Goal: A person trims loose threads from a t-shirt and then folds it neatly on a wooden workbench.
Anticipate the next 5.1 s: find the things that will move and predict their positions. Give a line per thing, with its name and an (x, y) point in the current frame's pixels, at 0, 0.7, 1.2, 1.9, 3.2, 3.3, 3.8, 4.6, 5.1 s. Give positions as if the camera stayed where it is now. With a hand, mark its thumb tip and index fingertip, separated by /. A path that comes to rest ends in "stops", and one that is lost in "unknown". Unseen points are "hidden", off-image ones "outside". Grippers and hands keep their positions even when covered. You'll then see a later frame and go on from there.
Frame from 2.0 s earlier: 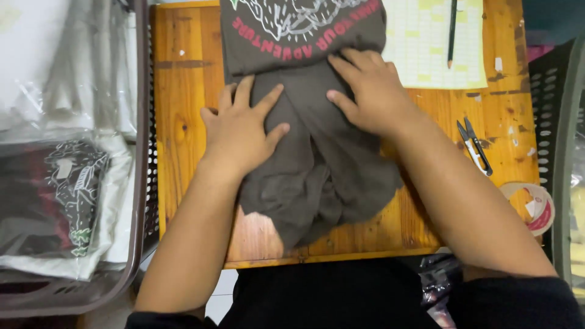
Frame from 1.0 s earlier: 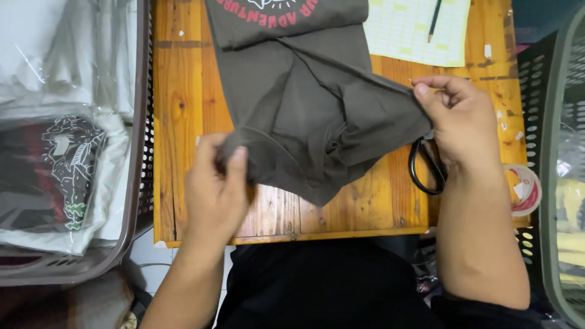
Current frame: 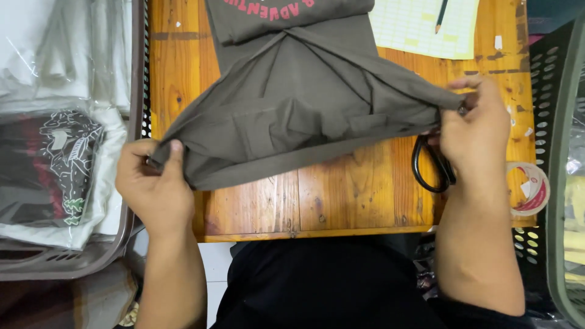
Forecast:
dark gray printed t-shirt: (306, 90) (295, 84) (290, 78) (290, 84) (317, 96) (319, 95) (318, 100) stops
left hand: (174, 144)/(163, 156) (212, 192)/(207, 197) (189, 189)/(183, 193) (203, 188)/(212, 207) (303, 150)/(323, 132) (302, 136)/(312, 131) (289, 194)/(278, 168) (300, 225)/(302, 210) (329, 151)/(329, 147)
right hand: (451, 103)/(453, 86) (337, 175)/(330, 173) (284, 156)/(277, 116) (296, 217)/(303, 213) (403, 137)/(404, 130) (366, 160)/(361, 148) (355, 150)/(360, 150) (348, 164)/(349, 139) (362, 176)/(357, 147)

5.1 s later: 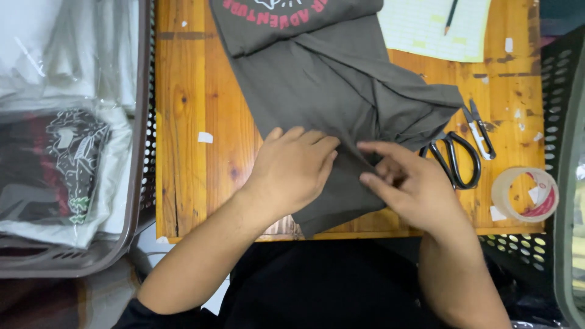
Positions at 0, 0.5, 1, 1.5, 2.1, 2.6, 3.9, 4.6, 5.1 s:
dark gray printed t-shirt: (320, 105) (321, 94) (343, 89) (336, 91) (329, 97) (329, 97) (304, 114) (300, 116) (304, 90)
left hand: (331, 153)/(331, 148) (387, 146)/(372, 147) (368, 137)/(393, 50) (364, 139)/(401, 120) (303, 184)/(324, 176) (343, 218)/(344, 199) (266, 249)/(272, 214) (233, 207)/(239, 209) (245, 112)/(234, 95)
right hand: (365, 179)/(359, 149) (454, 103)/(456, 98) (396, 158)/(393, 154) (382, 147)/(418, 109) (439, 181)/(420, 160) (423, 195)/(435, 153) (395, 202)/(369, 194) (411, 189)/(409, 178) (365, 99)/(367, 75)

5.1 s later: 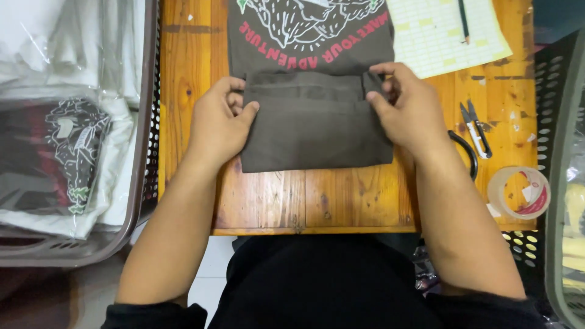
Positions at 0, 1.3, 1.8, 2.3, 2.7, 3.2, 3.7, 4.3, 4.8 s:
dark gray printed t-shirt: (314, 87) (300, 171) (304, 151) (298, 125) (306, 128) (310, 146) (309, 128) (312, 115) (301, 132)
left hand: (254, 107)/(244, 90) (295, 261)/(297, 258) (305, 264)/(297, 263) (299, 260)/(313, 243) (222, 248)/(250, 223) (239, 243)/(264, 239) (233, 204)/(244, 196) (261, 128)/(258, 118) (257, 234)/(250, 233)
right hand: (372, 98)/(375, 74) (330, 149)/(320, 132) (344, 0)/(347, 1) (325, 72)/(304, 57) (381, 245)/(360, 234) (393, 271)/(368, 227) (409, 219)/(387, 201) (383, 101)/(402, 82) (310, 116)/(303, 52)

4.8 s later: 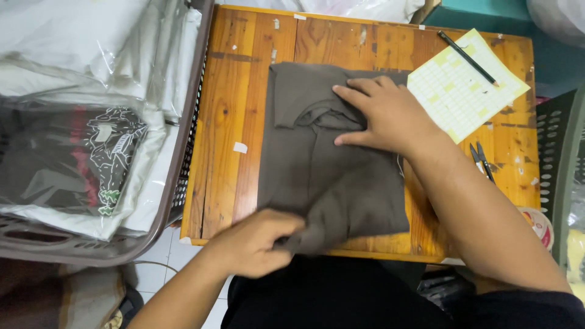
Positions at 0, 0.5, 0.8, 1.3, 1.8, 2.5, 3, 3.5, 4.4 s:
dark gray printed t-shirt: (331, 157) (325, 181) (324, 177) (324, 180) (331, 171) (330, 160) (326, 159) (328, 157) (333, 153)
left hand: (285, 248)/(280, 247) (274, 275)/(270, 276) (264, 272)/(268, 273) (280, 152)/(279, 126) (289, 70)/(295, 58) (319, 77)/(305, 70) (296, 103)/(282, 77) (313, 126)/(330, 112) (339, 164)/(342, 162)
right hand: (337, 144)/(335, 87) (355, 103)/(349, 96) (354, 108)/(328, 81) (398, 129)/(386, 92) (401, 59)/(394, 53) (378, 95)/(347, 78) (369, 81)/(367, 73) (381, 57)/(365, 41) (374, 70)/(367, 58)

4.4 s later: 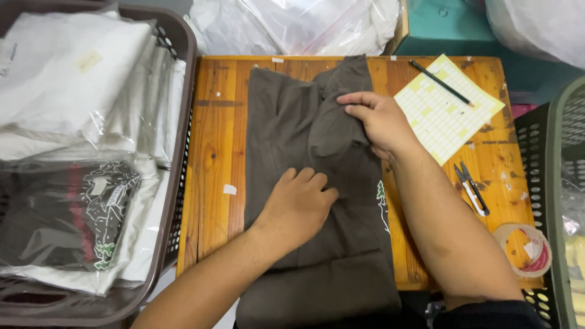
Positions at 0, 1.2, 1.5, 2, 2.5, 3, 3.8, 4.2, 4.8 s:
dark gray printed t-shirt: (318, 190) (317, 187) (318, 189) (317, 189) (318, 191) (319, 195) (317, 195) (317, 189) (319, 202)
left hand: (324, 201)/(327, 198) (255, 92)/(250, 86) (261, 87)/(249, 70) (289, 103)/(276, 96) (311, 136)/(301, 133) (303, 126)/(300, 129) (330, 190)/(314, 152) (282, 281)/(274, 258) outside
right hand: (349, 108)/(342, 96) (363, 84)/(374, 68) (364, 78)/(373, 69) (326, 110)/(337, 101) (334, 111)/(341, 114) (327, 96)/(328, 100) (310, 142)/(308, 113) (360, 253)/(351, 214) (380, 283)/(391, 277)

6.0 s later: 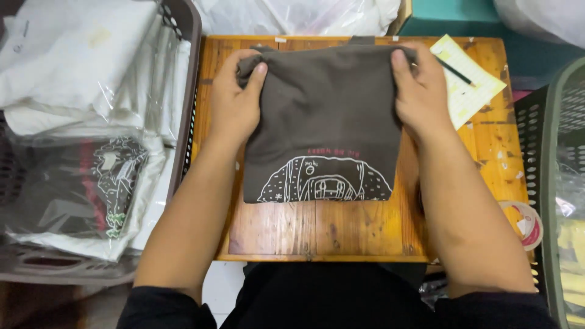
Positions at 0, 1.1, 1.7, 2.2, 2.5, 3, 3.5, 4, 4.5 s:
dark gray printed t-shirt: (324, 126) (313, 113) (312, 163) (311, 179) (314, 173) (316, 169) (316, 167) (316, 164) (316, 160)
left hand: (261, 68)/(260, 57) (321, 124)/(308, 91) (319, 192)/(308, 150) (257, 123)/(247, 111) (247, 112)/(247, 109) (245, 105)/(243, 104) (245, 117)/(235, 106) (250, 114)/(247, 115) (240, 103)/(246, 103)
right hand: (397, 51)/(392, 55) (322, 113)/(331, 88) (321, 171)/(332, 134) (363, 120)/(371, 111) (369, 103)/(375, 99) (367, 88)/(373, 89) (364, 118)/(379, 101) (375, 92)/(385, 103) (380, 108)/(391, 92)

